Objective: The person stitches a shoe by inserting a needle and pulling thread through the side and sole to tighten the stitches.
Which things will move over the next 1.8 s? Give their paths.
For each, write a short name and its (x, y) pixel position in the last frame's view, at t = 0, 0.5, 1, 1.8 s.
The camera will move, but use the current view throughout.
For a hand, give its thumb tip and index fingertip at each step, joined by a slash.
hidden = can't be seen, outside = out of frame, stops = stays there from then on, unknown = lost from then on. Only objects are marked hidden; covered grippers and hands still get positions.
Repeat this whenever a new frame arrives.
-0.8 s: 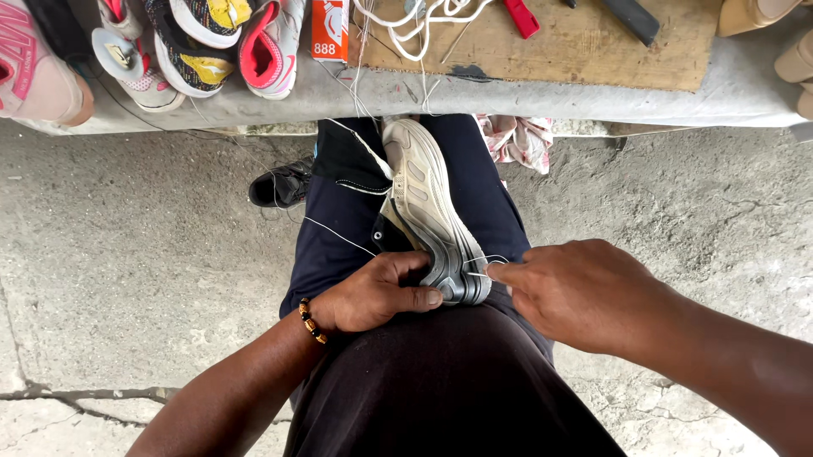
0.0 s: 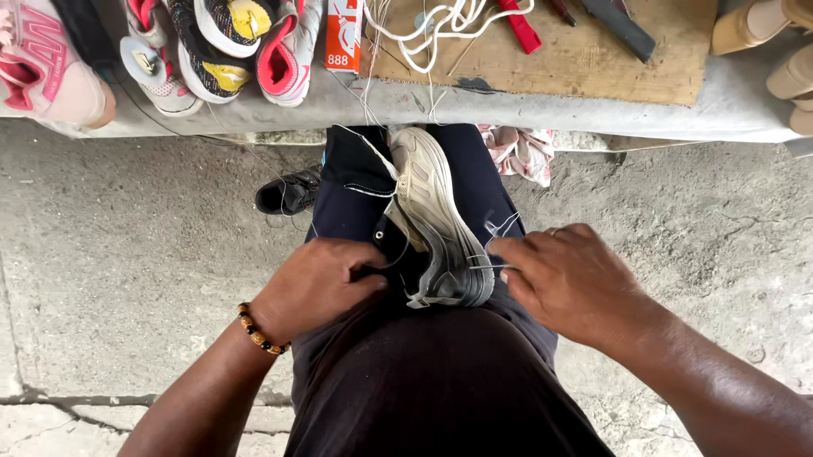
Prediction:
white stitching thread: (483, 255) (482, 253) (498, 242) (500, 254)
left hand: (389, 278)/(390, 259) (388, 270)/(399, 263) (427, 258)/(427, 250) (448, 270)/(458, 269)
right hand: (508, 277)/(498, 248) (501, 272)/(506, 243) (511, 267)/(503, 261) (492, 273)/(532, 271)

